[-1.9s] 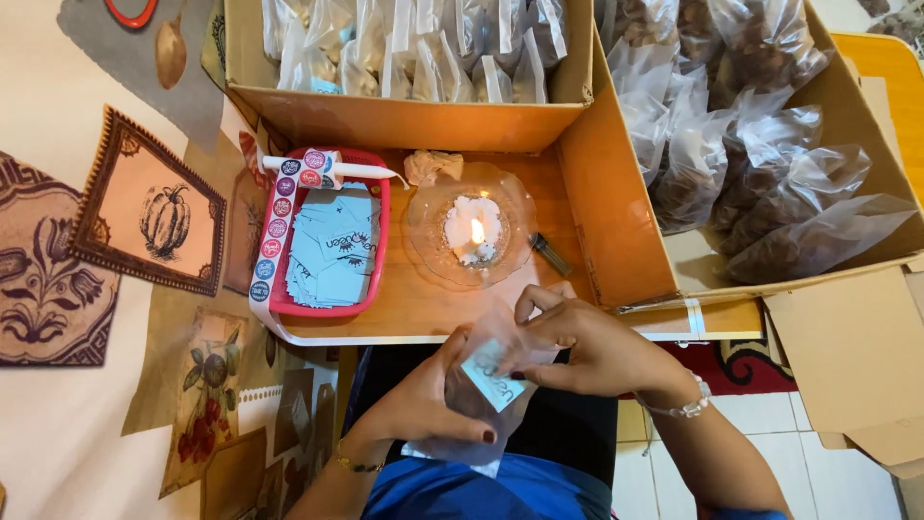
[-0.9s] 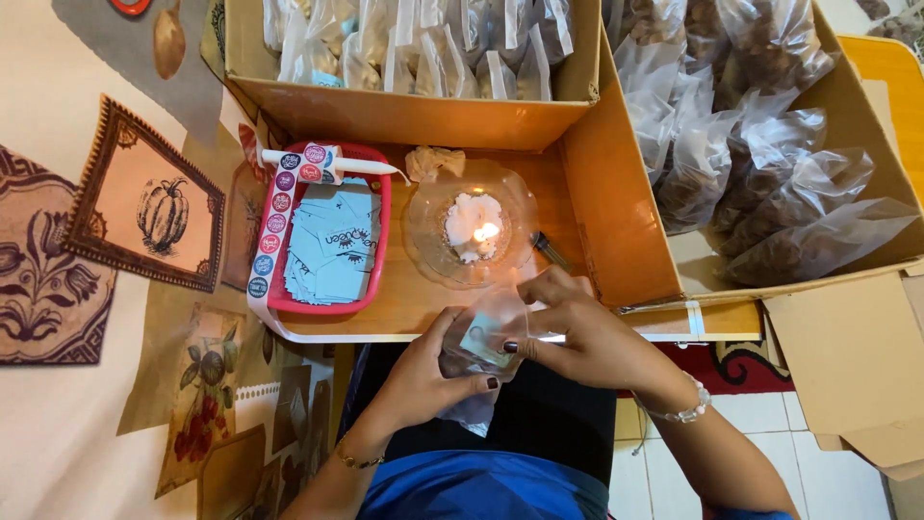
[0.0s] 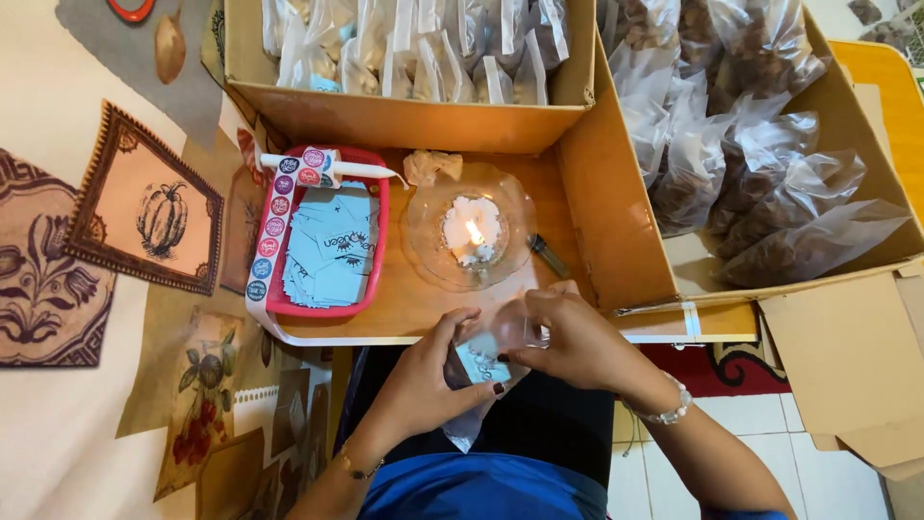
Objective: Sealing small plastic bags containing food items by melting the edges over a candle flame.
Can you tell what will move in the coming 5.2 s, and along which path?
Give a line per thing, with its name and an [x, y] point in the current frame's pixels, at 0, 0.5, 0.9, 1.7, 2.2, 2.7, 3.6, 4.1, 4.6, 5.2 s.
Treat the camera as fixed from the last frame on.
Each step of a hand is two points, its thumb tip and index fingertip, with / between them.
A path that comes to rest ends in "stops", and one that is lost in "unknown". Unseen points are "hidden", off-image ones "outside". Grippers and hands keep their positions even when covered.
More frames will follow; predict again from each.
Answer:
left hand: [495, 390]/[478, 313] [483, 364]/[484, 331] [492, 404]/[487, 322] [483, 354]/[488, 334] [478, 399]/[491, 336] [480, 387]/[485, 315] [488, 388]/[483, 330] [484, 402]/[472, 330] [491, 362]/[491, 339] [476, 350]/[492, 335]
right hand: [503, 361]/[498, 339] [501, 368]/[498, 359] [508, 352]/[501, 338] [503, 352]/[522, 347] [506, 345]/[539, 347] [509, 353]/[507, 343] [504, 350]/[502, 334] [493, 344]/[500, 338] [490, 369]/[513, 352] [489, 372]/[523, 363]

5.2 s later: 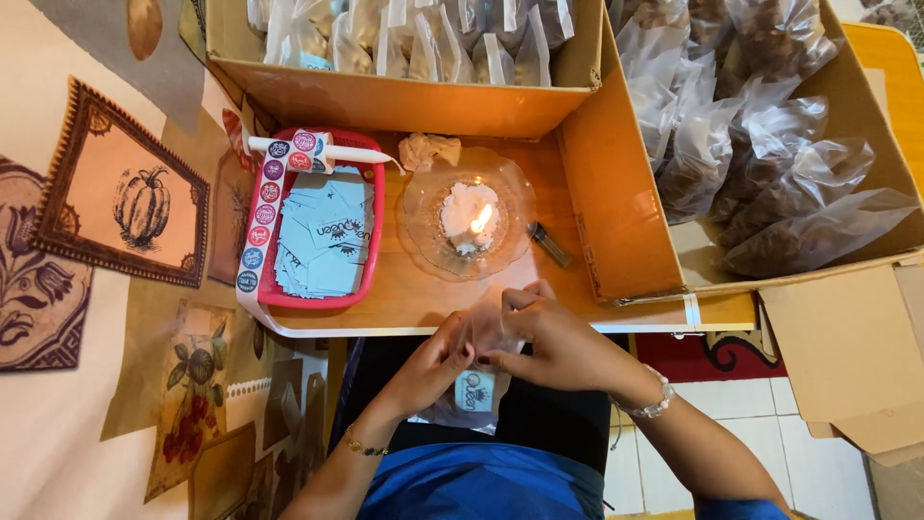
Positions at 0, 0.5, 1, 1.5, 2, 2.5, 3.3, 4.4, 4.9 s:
clear plastic bag of brown snacks with blue label: [474, 376] [492, 351] [506, 305] [507, 305] [508, 300] [499, 322] [487, 319] [494, 310] [501, 299]
left hand: [475, 342]/[491, 325] [499, 361]/[498, 328] [477, 316]/[496, 287] [475, 291]/[495, 271] [466, 285]/[467, 285] [460, 275]/[462, 277] [437, 251]/[440, 250] [433, 261]/[420, 245] [436, 253]/[425, 242]
right hand: [489, 364]/[523, 355] [516, 341]/[531, 338] [536, 298]/[558, 271] [546, 289]/[544, 293] [560, 270]/[546, 277] [548, 268]/[537, 268] [518, 251]/[515, 250] [518, 239]/[516, 234] [519, 228]/[516, 224]

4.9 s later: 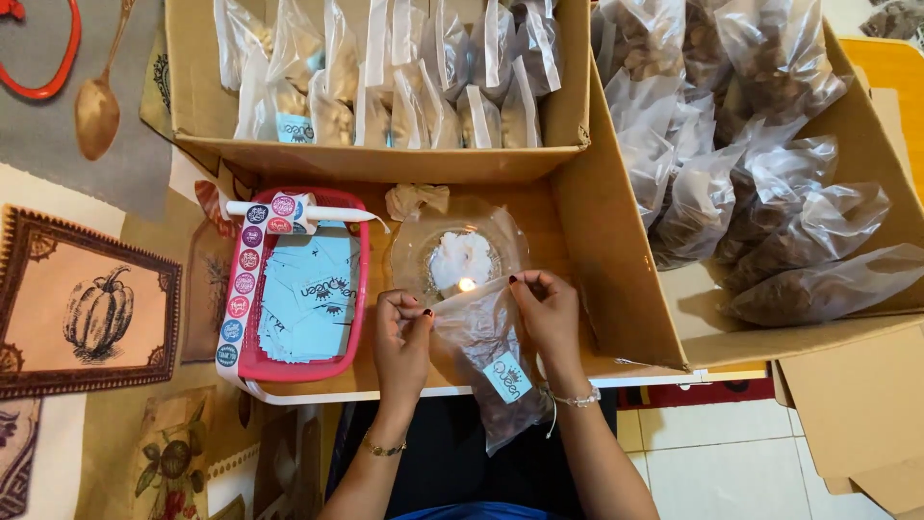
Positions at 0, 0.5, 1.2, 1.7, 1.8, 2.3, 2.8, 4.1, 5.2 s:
clear plastic bag of brown snacks with blue label: [492, 363] [483, 367] [476, 371] [471, 376] [471, 376] [479, 370] [490, 362] [510, 352] [520, 355]
left hand: [424, 315]/[411, 306] [411, 327]/[396, 317] [402, 340]/[395, 334] [393, 354]/[386, 348] [394, 355]/[387, 347] [404, 341]/[395, 334] [416, 329]/[409, 322] [448, 303]/[433, 295] [464, 298]/[437, 281]
right hand: [511, 285]/[507, 281] [496, 283]/[494, 280] [492, 292]/[484, 288] [478, 295]/[473, 295] [477, 295]/[474, 296] [490, 293]/[480, 287] [501, 282]/[494, 284] [534, 272]/[533, 269] [564, 287]/[560, 284]

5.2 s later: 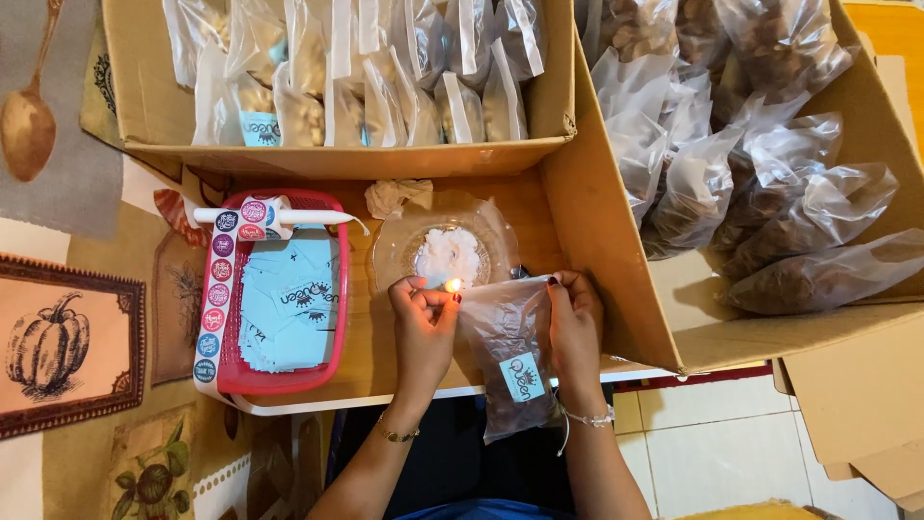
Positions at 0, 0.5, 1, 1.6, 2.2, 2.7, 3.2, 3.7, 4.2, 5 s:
clear plastic bag of brown snacks with blue label: [511, 357] [504, 369] [480, 372] [465, 372] [452, 391] [464, 382] [458, 388] [459, 387] [459, 392] [469, 406]
left hand: [452, 299]/[423, 283] [444, 317]/[409, 300] [407, 339]/[383, 332] [391, 352]/[367, 345] [376, 383]/[354, 383] [397, 391]/[370, 396] [399, 388]/[388, 383] [405, 390]/[404, 386] [393, 396]/[399, 400] [469, 401]/[469, 375]
right hand: [555, 285]/[551, 282] [549, 301]/[544, 298] [497, 290]/[492, 290] [475, 293]/[468, 290] [473, 317]/[470, 325] [536, 363]/[553, 357] [516, 371]/[517, 358] [519, 374]/[525, 365] [519, 385]/[521, 385] [514, 389]/[509, 385]

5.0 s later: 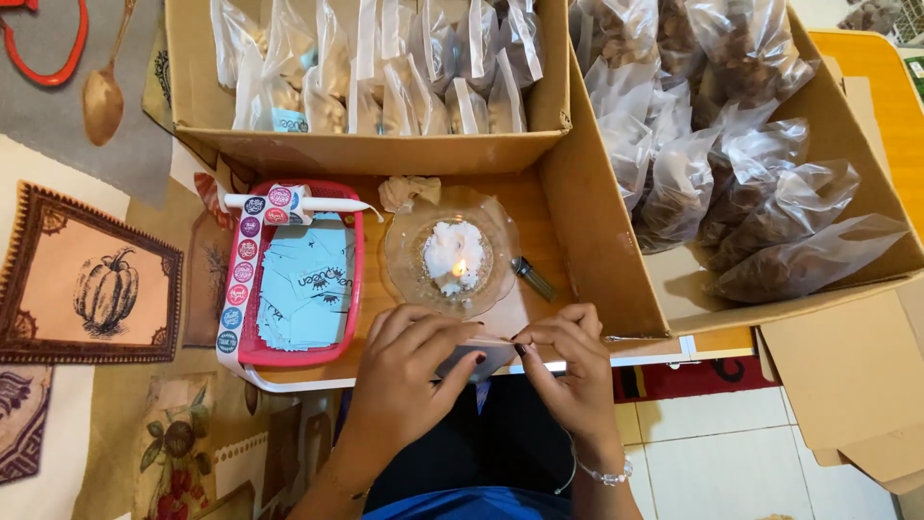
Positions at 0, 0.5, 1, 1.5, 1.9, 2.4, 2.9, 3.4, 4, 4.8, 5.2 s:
clear plastic bag of brown snacks with blue label: [479, 358] [483, 355] [484, 360] [495, 360] [484, 359] [482, 351] [484, 359] [482, 358] [487, 359] [497, 364] [505, 359]
left hand: [479, 353]/[479, 328] [470, 341]/[472, 337] [480, 343]/[474, 344] [477, 349]/[474, 355] [476, 345]/[469, 353] [466, 349]/[460, 357] [473, 351]/[473, 351] [465, 352]/[466, 352] [476, 347]/[476, 349] [492, 346]/[490, 348] [496, 347]/[494, 346]
right hand: [520, 344]/[515, 342] [511, 341]/[509, 328] [489, 342]/[494, 338] [521, 334]/[532, 333] [493, 343]/[485, 343] [545, 327]/[545, 322] [491, 348]/[494, 344] [496, 348]/[499, 342] [501, 347]/[501, 343] [516, 342]/[514, 342] [520, 342]/[518, 342]

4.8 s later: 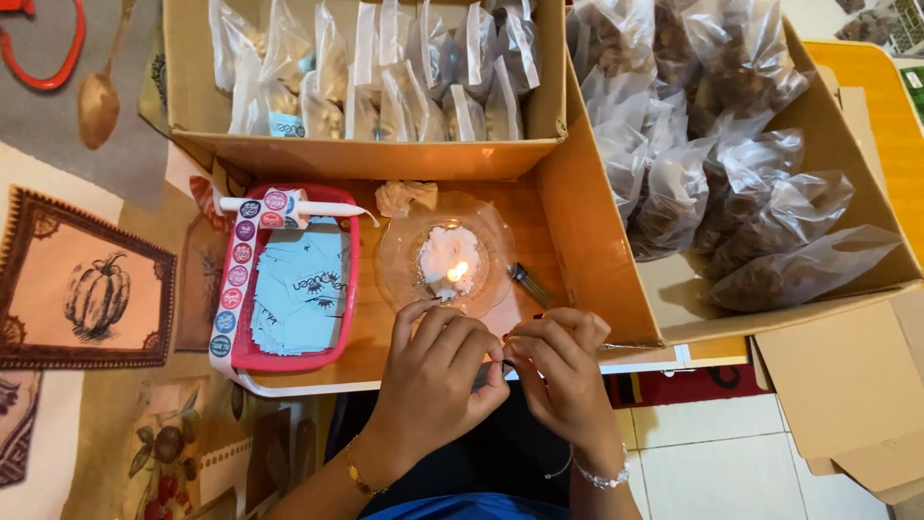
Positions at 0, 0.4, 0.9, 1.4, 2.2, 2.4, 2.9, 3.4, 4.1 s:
clear plastic bag of brown snacks with blue label: [494, 370] [502, 365] [503, 366] [491, 365] [484, 365] [472, 367] [474, 371] [471, 367] [460, 373]
left hand: [489, 352]/[488, 354] [493, 353]/[491, 352] [478, 351]/[477, 354] [452, 348]/[449, 352] [466, 354]/[465, 352] [463, 358]/[461, 358] [458, 371]/[458, 371] [433, 364]/[437, 363] [457, 361]/[454, 363]
right hand: [513, 348]/[512, 348] [517, 349]/[515, 348] [522, 350]/[524, 346] [523, 350]/[522, 346] [506, 357]/[511, 341] [475, 358]/[479, 352] [492, 356]/[496, 352] [571, 334]/[574, 333] [471, 357]/[474, 353]

